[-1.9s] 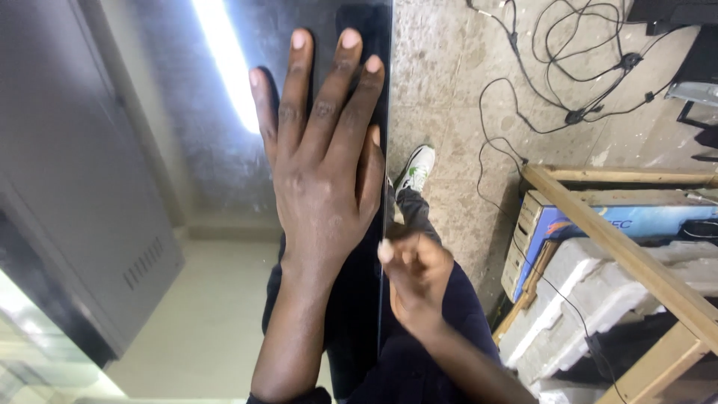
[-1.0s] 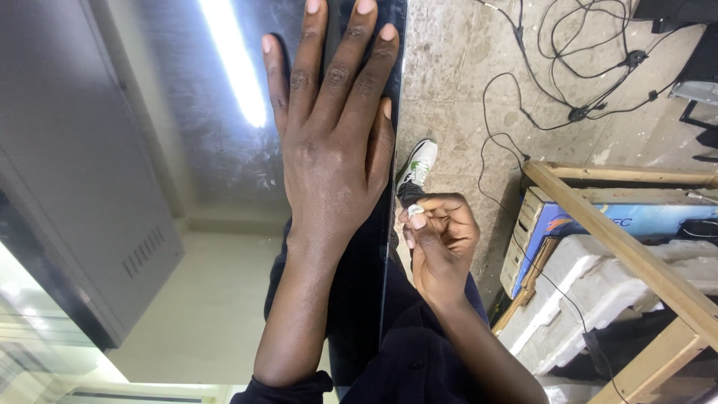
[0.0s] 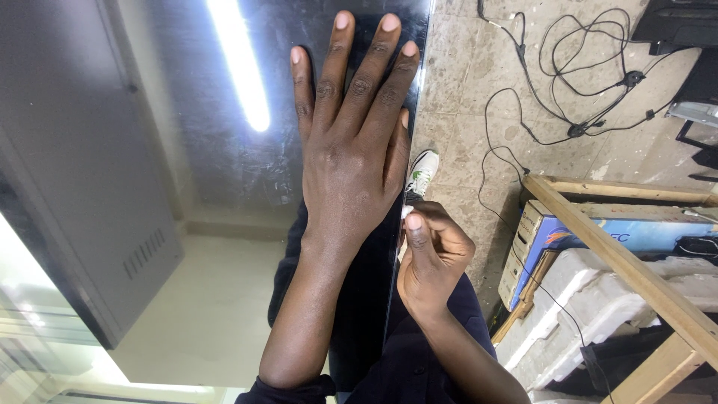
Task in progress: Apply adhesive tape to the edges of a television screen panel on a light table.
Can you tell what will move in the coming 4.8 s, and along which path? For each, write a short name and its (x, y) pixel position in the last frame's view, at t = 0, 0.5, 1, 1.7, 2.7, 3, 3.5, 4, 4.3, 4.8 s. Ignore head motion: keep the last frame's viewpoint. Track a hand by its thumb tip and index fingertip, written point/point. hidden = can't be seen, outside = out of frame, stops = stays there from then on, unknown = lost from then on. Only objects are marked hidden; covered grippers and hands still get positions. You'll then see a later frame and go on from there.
right hand: (409, 219)/(407, 215) (404, 216)/(411, 209) (402, 217)/(402, 218) (397, 232)/(397, 234) (396, 226)/(407, 243) (397, 224)/(405, 237) (394, 234)/(402, 250) (395, 217)/(412, 239) (397, 219)/(411, 241) (399, 211)/(402, 222)

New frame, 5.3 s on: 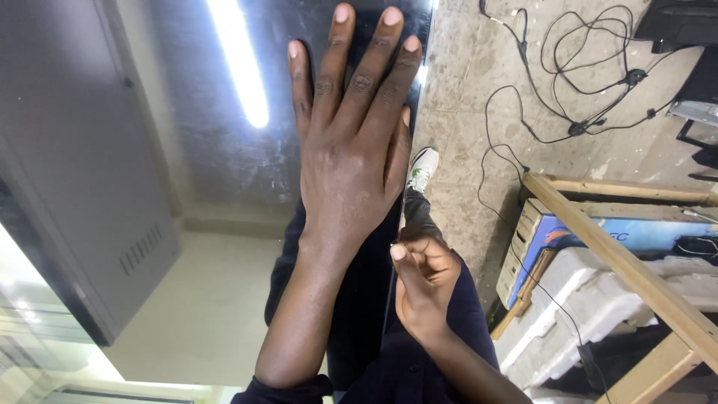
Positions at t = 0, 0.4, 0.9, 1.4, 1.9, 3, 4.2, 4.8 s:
right hand: (395, 239)/(405, 258) (400, 217)/(404, 231) (397, 239)/(415, 266) (401, 217)/(414, 239) (399, 210)/(403, 223) (398, 226)/(400, 237) (398, 215)/(406, 235) (395, 228)/(398, 241)

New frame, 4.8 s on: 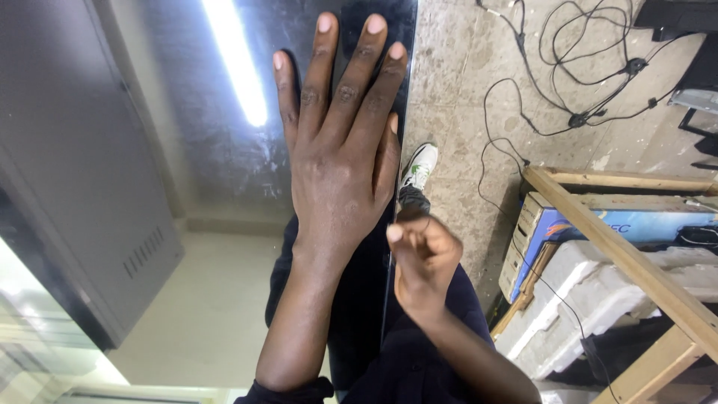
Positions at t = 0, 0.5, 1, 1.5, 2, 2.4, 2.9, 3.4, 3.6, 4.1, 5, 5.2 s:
right hand: (390, 232)/(394, 244) (390, 220)/(392, 229) (396, 200)/(408, 222) (411, 216)/(414, 203) (402, 211)/(402, 202) (395, 225)/(398, 232) (399, 207)/(404, 215) (393, 233)/(403, 246) (399, 213)/(413, 230) (393, 234)/(412, 252) (392, 240)/(405, 256) (396, 235)/(416, 250)

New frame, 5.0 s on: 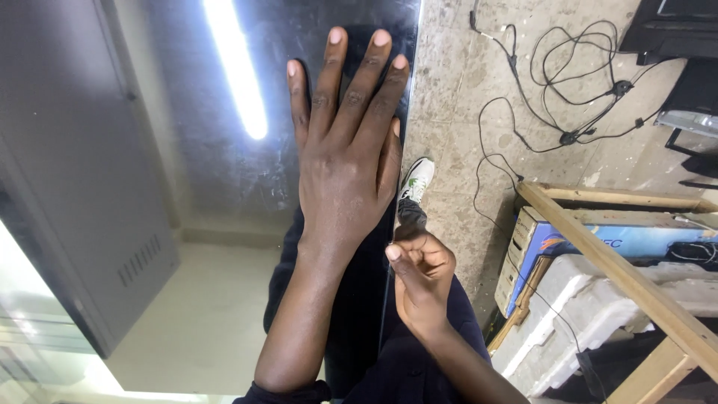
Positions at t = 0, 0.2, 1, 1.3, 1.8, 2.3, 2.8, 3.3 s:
plain glossy black screen panel: (200, 202) (200, 202) (200, 202) (200, 202) (200, 202) (200, 202) (200, 202) (214, 225)
right hand: (391, 242)/(404, 258) (395, 238)/(414, 253) (393, 228)/(408, 245) (393, 230)/(411, 250) (398, 189)/(403, 194) (393, 220)/(398, 224) (401, 251)/(404, 252) (406, 256)/(400, 252)

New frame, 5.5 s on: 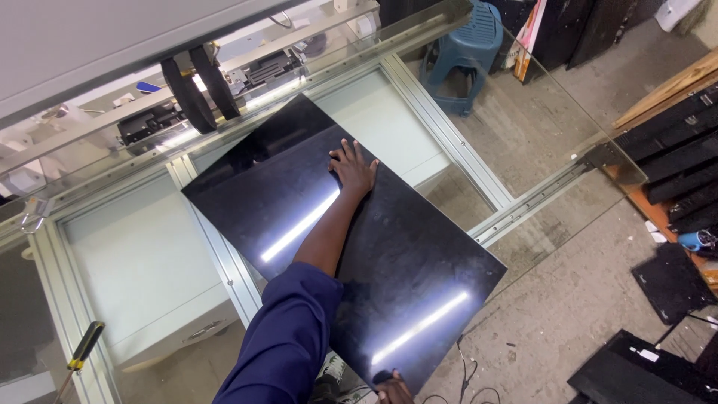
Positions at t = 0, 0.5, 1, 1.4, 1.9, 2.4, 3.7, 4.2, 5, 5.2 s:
plain glossy black screen panel: (342, 241) (327, 235) (316, 200) (287, 172) (264, 162) hidden hidden hidden hidden hidden
left hand: (378, 160)/(355, 141) (327, 167)/(296, 150) (366, 212)/(366, 184) (343, 168)/(336, 143) (328, 157)/(317, 133) outside outside outside outside outside
right hand: (385, 389)/(375, 389) (442, 320)/(434, 320) (441, 245)/(435, 246) (382, 294)/(377, 296) (381, 297)/(379, 295) outside outside outside outside outside

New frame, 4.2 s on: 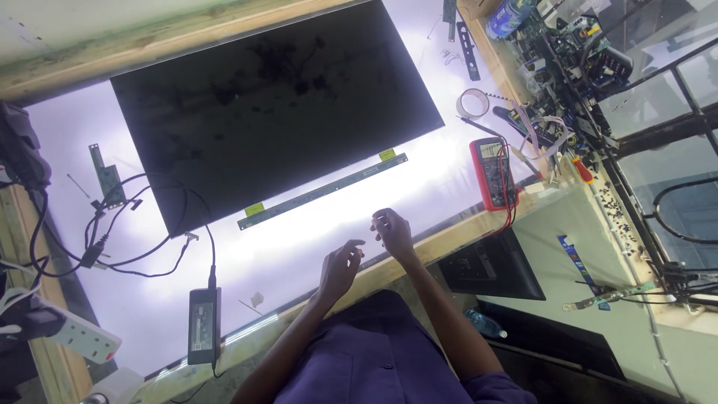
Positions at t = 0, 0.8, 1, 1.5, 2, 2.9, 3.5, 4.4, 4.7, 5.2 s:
small white cotton wad: (382, 278) (371, 213) stops
black TV screen panel with yellow tabs: (275, 110) (294, 96) (290, 87) (285, 75) (298, 77) (290, 79) (290, 78) (288, 67) (295, 69) (295, 69)
long narrow green circuit board: (325, 191) (325, 191) (324, 182) (322, 177) (321, 178) (322, 164) stops
left hand: (359, 252)/(363, 244) (299, 152)/(271, 140) (293, 144)/(266, 131) (279, 144)/(259, 128) (237, 205)/(222, 186) (251, 205)/(240, 189) (254, 201)/(240, 188) (330, 169)/(319, 149) (328, 174)/(320, 152) (328, 171)/(313, 152)
right hand: (375, 219)/(374, 218) (387, 137)/(388, 113) (384, 133)/(385, 107) (388, 159)/(382, 113) (394, 160)/(388, 119) (393, 135)/(393, 97) (392, 132)/(393, 95) (429, 106)/(428, 76) outside (483, 123)/(478, 115)

